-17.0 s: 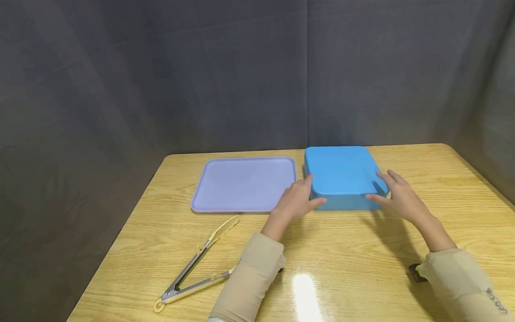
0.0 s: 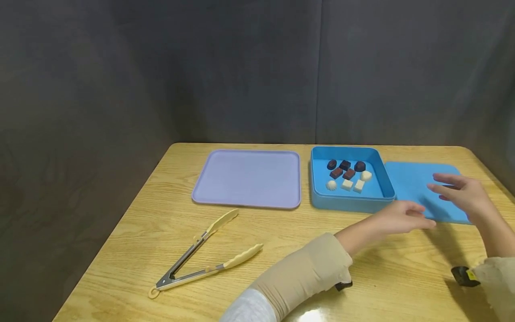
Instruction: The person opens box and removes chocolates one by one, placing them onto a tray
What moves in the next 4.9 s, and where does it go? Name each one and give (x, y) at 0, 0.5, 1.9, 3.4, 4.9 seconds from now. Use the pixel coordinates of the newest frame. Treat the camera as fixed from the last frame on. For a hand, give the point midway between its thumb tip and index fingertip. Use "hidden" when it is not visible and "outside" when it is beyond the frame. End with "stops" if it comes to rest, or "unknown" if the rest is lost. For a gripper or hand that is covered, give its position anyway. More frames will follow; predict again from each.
left hand: (420, 213) (403, 212) (360, 206) (311, 215) (245, 227)
right hand: (423, 179) (407, 182) (378, 189) stops

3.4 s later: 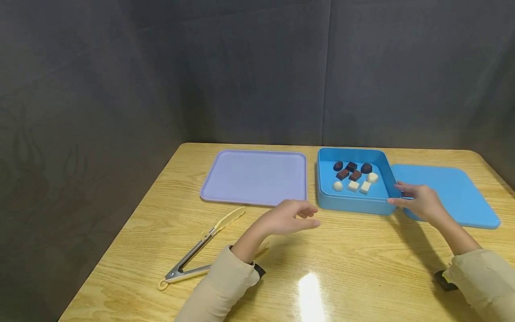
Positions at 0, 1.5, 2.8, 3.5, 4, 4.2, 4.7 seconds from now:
metal tongs with yellow tips: (208, 250) (208, 250) (217, 251) (215, 251) (215, 243) (215, 238) (217, 235)
left hand: (316, 214) (252, 224) (212, 244) (203, 260) (201, 253) (204, 247) (208, 240)

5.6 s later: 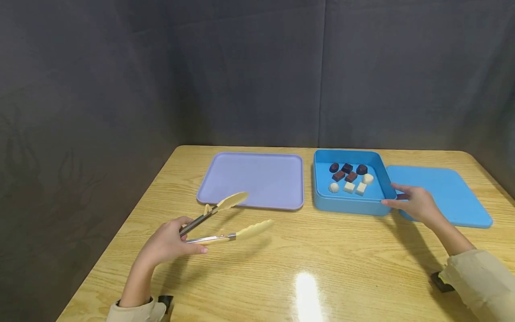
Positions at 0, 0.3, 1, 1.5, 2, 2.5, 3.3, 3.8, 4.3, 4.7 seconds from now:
metal tongs with yellow tips: (214, 225) (218, 218) (237, 209) (250, 201) (261, 195) (269, 190) (281, 180) (292, 176) (304, 175) (310, 176)
left hand: (207, 232) (212, 228) (230, 219) (242, 205) (253, 207) (261, 194) (274, 184) (285, 179) (295, 179) (298, 183)

